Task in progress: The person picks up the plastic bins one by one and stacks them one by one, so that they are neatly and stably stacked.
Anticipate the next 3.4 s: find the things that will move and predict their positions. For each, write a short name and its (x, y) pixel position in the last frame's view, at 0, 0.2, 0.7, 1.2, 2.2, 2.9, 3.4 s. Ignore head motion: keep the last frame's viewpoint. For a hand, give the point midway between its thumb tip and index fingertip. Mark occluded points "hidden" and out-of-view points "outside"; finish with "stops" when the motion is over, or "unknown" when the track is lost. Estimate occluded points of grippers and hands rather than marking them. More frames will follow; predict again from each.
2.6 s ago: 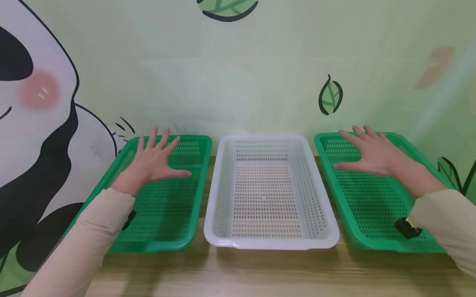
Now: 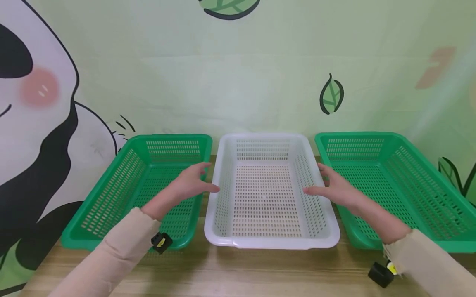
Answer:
white perforated plastic bin: (267, 191) (267, 191) (268, 191) (267, 192) (253, 185) (242, 171) (242, 172)
left hand: (213, 173) (213, 175) (216, 185) (214, 187) (200, 175) (181, 162) (181, 162)
right hand: (300, 174) (301, 177) (308, 180) (309, 180) (304, 176) (295, 161) (296, 160)

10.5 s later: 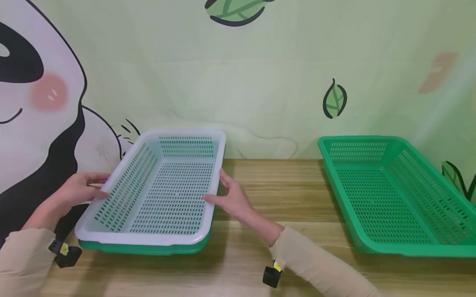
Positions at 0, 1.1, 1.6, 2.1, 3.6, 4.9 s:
white perforated plastic bin: (167, 189) (168, 195) (168, 195) (174, 194) (189, 193) (207, 191)
green perforated plastic bin: (167, 198) (167, 199) (167, 199) (173, 198) (189, 197) (207, 195)
left hand: (120, 182) (121, 187) (122, 187) (128, 187) (142, 185) (160, 183)
right hand: (211, 178) (211, 185) (213, 187) (220, 185) (234, 186) (252, 184)

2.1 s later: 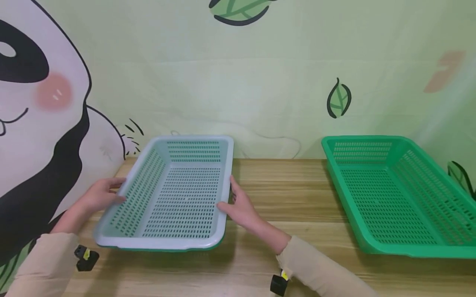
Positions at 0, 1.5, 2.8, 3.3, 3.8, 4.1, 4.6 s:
white perforated plastic bin: (178, 193) (194, 192) (211, 190) stops
green perforated plastic bin: (178, 197) (194, 196) (211, 194) stops
left hand: (134, 186) (147, 184) (165, 182) (165, 183) (179, 160) (205, 147) (254, 146)
right hand: (224, 185) (238, 185) (256, 184) (256, 183) (263, 181) (278, 172) (288, 168)

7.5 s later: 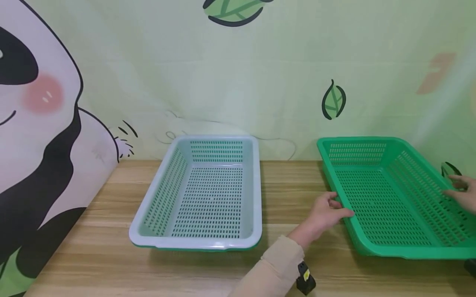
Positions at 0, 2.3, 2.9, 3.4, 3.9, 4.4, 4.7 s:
green perforated plastic bin: (389, 196) (374, 181) (367, 177) (360, 175) (347, 170) (335, 165) (326, 163)
left hand: (334, 198) (317, 189) (308, 186) (303, 182) (286, 174) (274, 168) (261, 165)
right hand: (431, 180) (416, 158) (408, 155) unknown

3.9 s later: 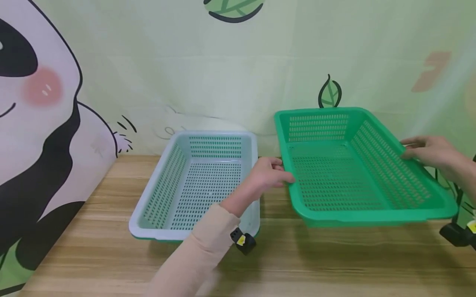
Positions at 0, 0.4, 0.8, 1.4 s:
green perforated plastic bin: (342, 167) (331, 161) (322, 160) hidden
left hand: (283, 170) (272, 164) (259, 161) unknown
right hand: (383, 144) (376, 141) (370, 140) unknown

